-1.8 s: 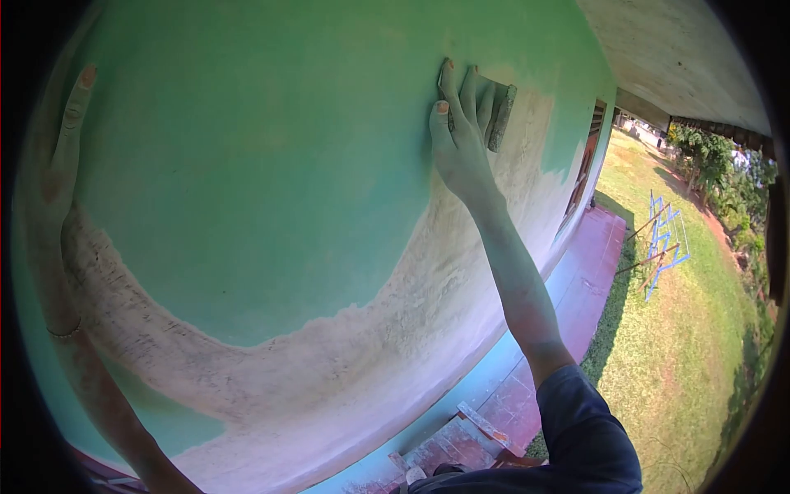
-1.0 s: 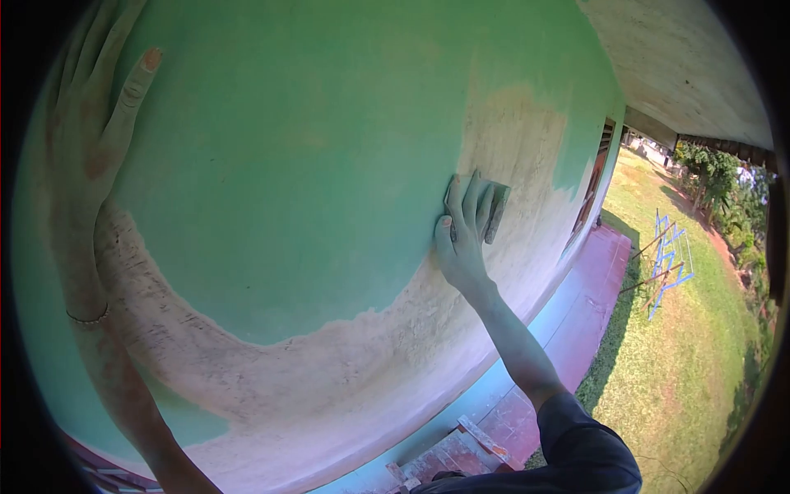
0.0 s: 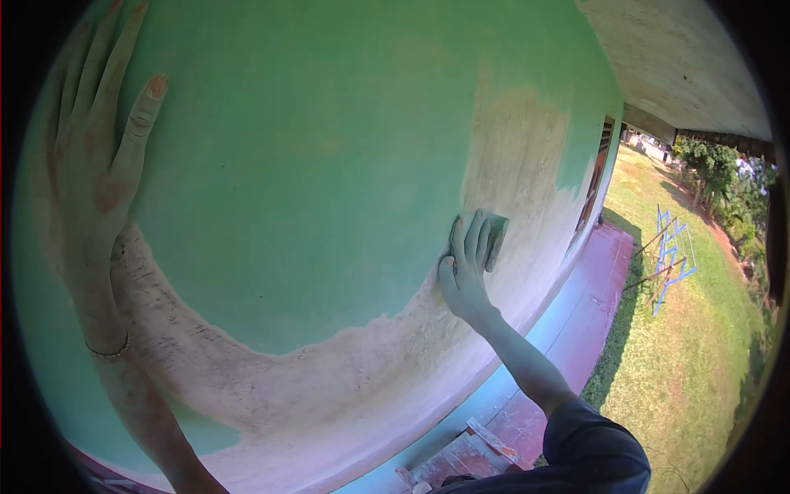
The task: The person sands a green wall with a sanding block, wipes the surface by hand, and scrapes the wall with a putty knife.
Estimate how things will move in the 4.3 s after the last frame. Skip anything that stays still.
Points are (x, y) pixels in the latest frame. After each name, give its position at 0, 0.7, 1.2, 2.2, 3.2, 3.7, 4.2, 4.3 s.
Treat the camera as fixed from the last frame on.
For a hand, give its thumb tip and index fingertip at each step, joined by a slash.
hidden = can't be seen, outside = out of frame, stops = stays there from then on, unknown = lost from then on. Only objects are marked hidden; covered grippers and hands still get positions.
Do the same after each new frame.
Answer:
folded sandpaper sanding block: (483, 238) (497, 212) (496, 206) (494, 213) (538, 467) (531, 481) outside outside
left hand: (147, 79)/(143, 6) (154, 105)/(139, 25) (160, 104)/(140, 27) (169, 111)/(138, 25) (211, 135)/(134, 72) (380, 322)/(363, 285) (311, 419)/(287, 408) (296, 436)/(265, 430)
right hand: (449, 242)/(461, 204) (463, 218)/(472, 181) (456, 219)/(468, 182) (456, 221)/(467, 187) (527, 473)/(527, 471) (523, 484)/(521, 483) outside outside

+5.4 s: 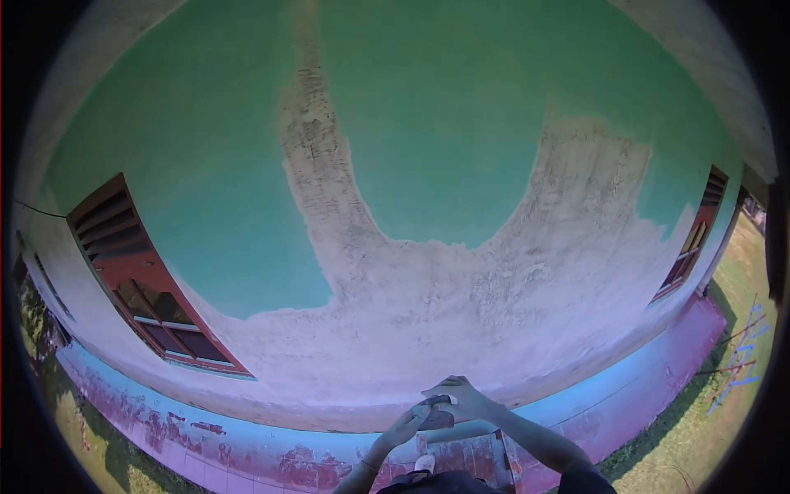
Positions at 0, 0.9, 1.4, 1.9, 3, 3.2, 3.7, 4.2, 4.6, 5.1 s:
folded sandpaper sanding block: (438, 403) (298, 351) (310, 328) (308, 324) (242, 322) (265, 333) (270, 336) (266, 338) stops
left hand: (426, 409)/(435, 403) (304, 348)/(293, 340) (318, 317)/(296, 317) (314, 312)/(295, 317) (244, 312)/(235, 314) (261, 315)/(249, 315) (263, 318)/(252, 318) (259, 320)/(249, 319) (256, 318)/(246, 318) (251, 318)/(242, 319)
right hand: (438, 404)/(426, 390) (355, 119)/(362, 75) (355, 121)/(359, 80) (356, 121)/(360, 82) (368, 139)/(376, 99) (370, 143)/(376, 102) unknown

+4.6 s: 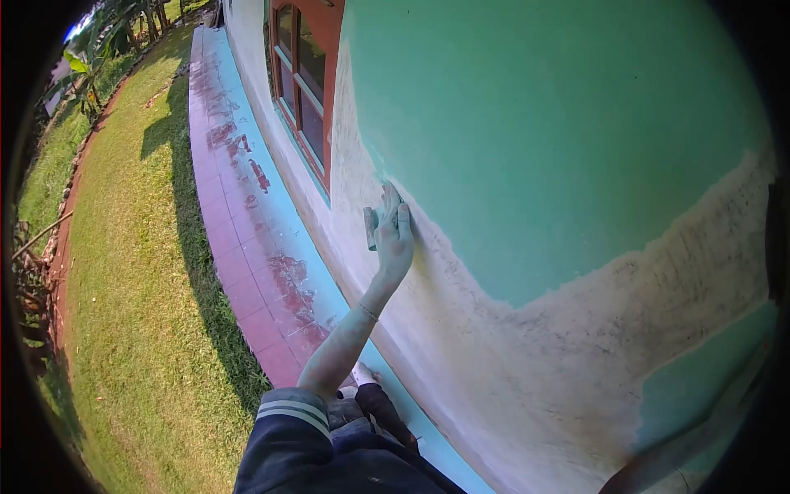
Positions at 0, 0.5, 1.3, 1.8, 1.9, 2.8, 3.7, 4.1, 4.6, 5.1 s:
folded sandpaper sanding block: (378, 221) (375, 216) (378, 214) (375, 213) (352, 164) (352, 153) (358, 157) (347, 143) (359, 175) (382, 203)
left hand: (393, 190)/(383, 172) (388, 183)/(376, 167) (388, 185)/(381, 168) (390, 189)/(380, 172) (369, 149)/(364, 142) (373, 141)/(370, 134) (376, 143)/(376, 138) (364, 129)/(363, 123) (377, 157)/(376, 142) (392, 172)/(384, 153)

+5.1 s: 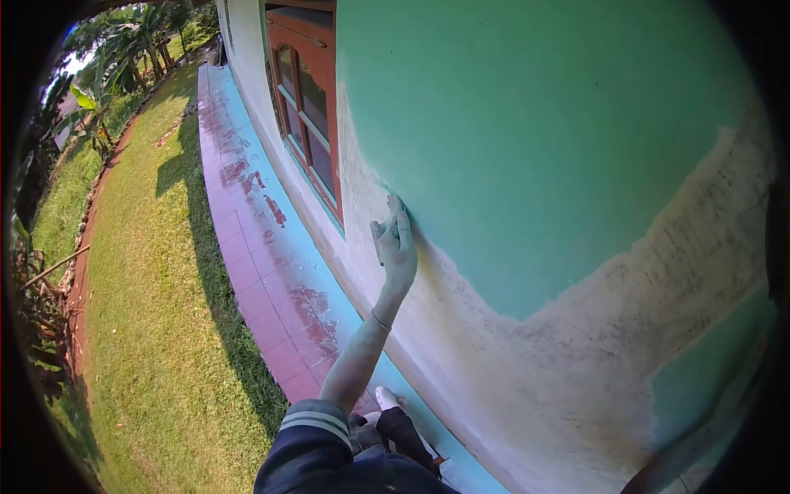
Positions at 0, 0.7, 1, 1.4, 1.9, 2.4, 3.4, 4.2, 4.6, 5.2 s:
folded sandpaper sanding block: (389, 232) (347, 171) (369, 198) (365, 210) (353, 168) (356, 162) (420, 257) (406, 244) (392, 223) (397, 224)
left hand: (395, 203)/(387, 186) (366, 154)/(357, 143) (378, 183)/(369, 166) (380, 187)/(372, 171) (367, 157)/(363, 150) (365, 152)/(360, 146) (426, 247)/(414, 222) (418, 227)/(403, 205) (412, 212)/(395, 189) (408, 212)/(394, 190)

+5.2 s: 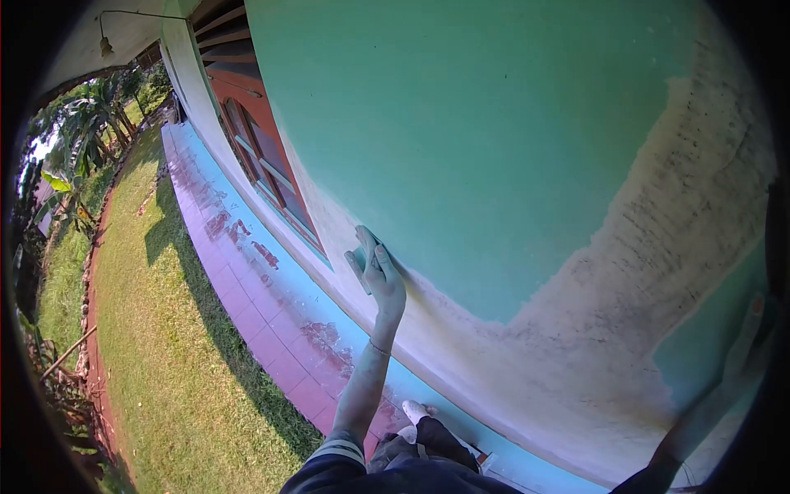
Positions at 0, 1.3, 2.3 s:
folded sandpaper sanding block: (365, 256) (358, 250) (304, 191)
left hand: (373, 242)/(355, 223) (360, 235)/(349, 217) (315, 179)/(314, 169)

